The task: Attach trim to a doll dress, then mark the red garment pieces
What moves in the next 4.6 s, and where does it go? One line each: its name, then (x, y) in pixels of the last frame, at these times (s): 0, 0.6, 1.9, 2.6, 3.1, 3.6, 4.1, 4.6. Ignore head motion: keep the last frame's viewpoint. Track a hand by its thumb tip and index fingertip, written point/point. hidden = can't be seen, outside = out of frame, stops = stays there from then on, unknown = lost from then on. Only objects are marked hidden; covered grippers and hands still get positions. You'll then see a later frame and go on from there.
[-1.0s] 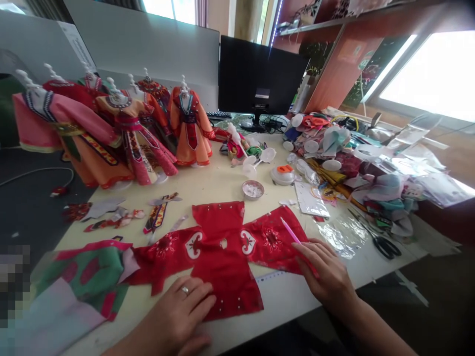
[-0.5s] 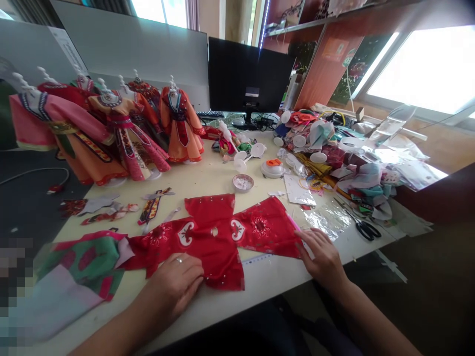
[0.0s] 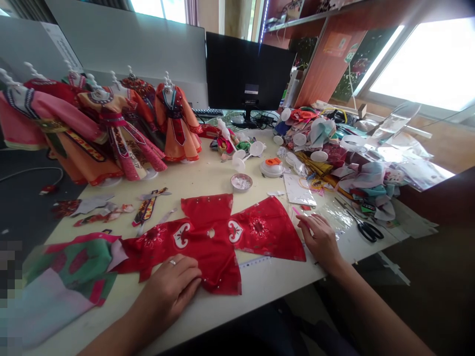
pink marking pen: (301, 218) (299, 217) (300, 194) (305, 189) (305, 191) (308, 203) (307, 226) (303, 227)
left hand: (197, 276)/(203, 275) (197, 275)/(203, 276) (209, 286)/(215, 257) (252, 268)/(251, 260) (285, 259)/(281, 247) (286, 254)/(281, 233) stops
right hand: (302, 223)/(295, 217) (301, 222)/(294, 217) (300, 204)/(297, 200) (305, 195)/(303, 195) (303, 197)/(301, 199) (310, 208)/(304, 207) (310, 235)/(304, 228) (307, 235)/(299, 230)

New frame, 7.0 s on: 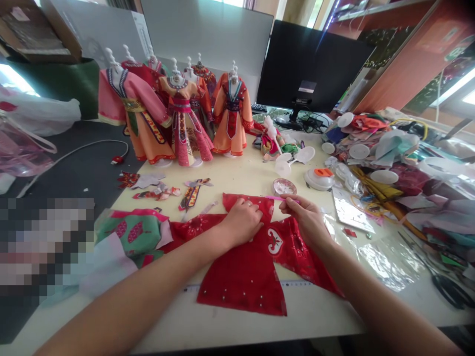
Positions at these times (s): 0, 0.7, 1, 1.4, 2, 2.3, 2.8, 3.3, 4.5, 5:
left hand: (262, 222)/(257, 219) (262, 222)/(257, 219) (262, 222)/(257, 218) (262, 222)/(257, 219) (262, 222)/(257, 218) (262, 221)/(257, 217) (262, 221)/(258, 214) (269, 224)/(260, 211) (271, 226)/(261, 210) (272, 227)/(262, 210)

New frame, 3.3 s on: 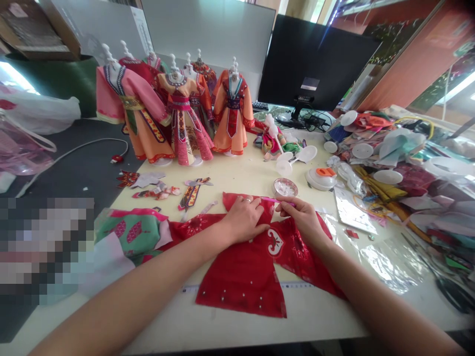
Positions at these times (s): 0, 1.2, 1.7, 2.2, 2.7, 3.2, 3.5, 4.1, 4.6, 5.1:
pink marking pen: (275, 199) (275, 199) (276, 199) (276, 199) (276, 198) (278, 197) (277, 197) (277, 197) (281, 202) (284, 208)
left hand: (269, 225)/(261, 211) (271, 227)/(262, 210) (272, 228)/(262, 210) (273, 228)/(262, 210) (273, 230)/(263, 209) (274, 231)/(263, 209) (274, 231)/(264, 209) (271, 226)/(264, 211) (267, 199)/(266, 201) (268, 202)/(267, 207)
right hand: (281, 202)/(276, 199) (283, 199)/(278, 198) (284, 199)/(279, 199) (282, 199)/(277, 199) (283, 196)/(278, 198) (285, 193)/(280, 196) (285, 195)/(280, 198) (286, 196)/(280, 197) (296, 205)/(287, 203) (300, 214)/(291, 209)

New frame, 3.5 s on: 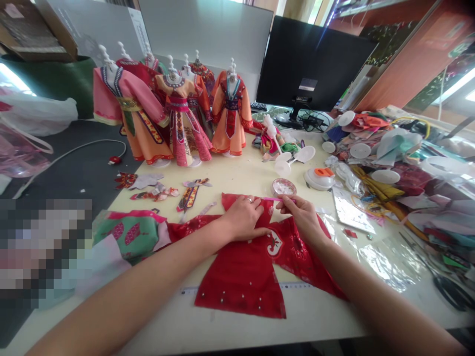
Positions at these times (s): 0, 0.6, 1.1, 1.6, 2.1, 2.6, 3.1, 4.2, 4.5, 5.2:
pink marking pen: (275, 198) (276, 198) (280, 202) (282, 209) (283, 214) (281, 215) (283, 206) (274, 199) stops
left hand: (272, 232)/(262, 209) (270, 227)/(262, 211) (265, 200)/(264, 202) (266, 202)/(266, 207) (260, 207)/(262, 210) (262, 209)/(263, 211) (253, 206)/(258, 208) (254, 210)/(254, 213) stops
right hand: (283, 195)/(278, 199) (284, 196)/(279, 198) (294, 206)/(285, 204) (298, 215)/(289, 210) (301, 221)/(292, 216) (297, 221)/(289, 217) (297, 212)/(289, 208) (283, 201)/(278, 201) stops

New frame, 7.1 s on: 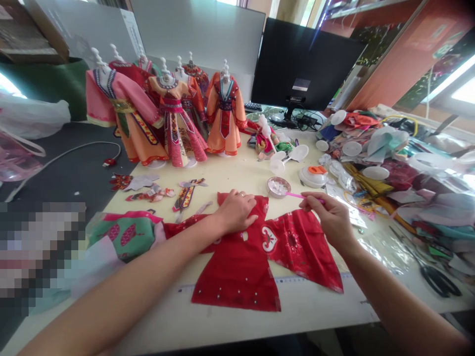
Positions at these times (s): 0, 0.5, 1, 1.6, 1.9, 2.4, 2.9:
pink marking pen: (301, 196) (366, 233) (358, 244) (335, 203) (327, 200) (340, 196) (322, 200)
small white scrap: hidden (318, 206) (318, 206) (318, 206) (318, 206) (340, 204) (313, 220)
left hand: (257, 216)/(253, 209) (259, 212)/(259, 202) (255, 235)/(259, 226) (317, 252)/(315, 235) (313, 243)/(307, 230) (303, 242)/(300, 234) (316, 222)/(313, 210)
right hand: (308, 198)/(302, 196) (367, 233)/(361, 226) (352, 242)/(344, 233) (333, 213)/(328, 207) (326, 207)/(322, 209) (336, 200)/(331, 204) (323, 215)/(318, 217)

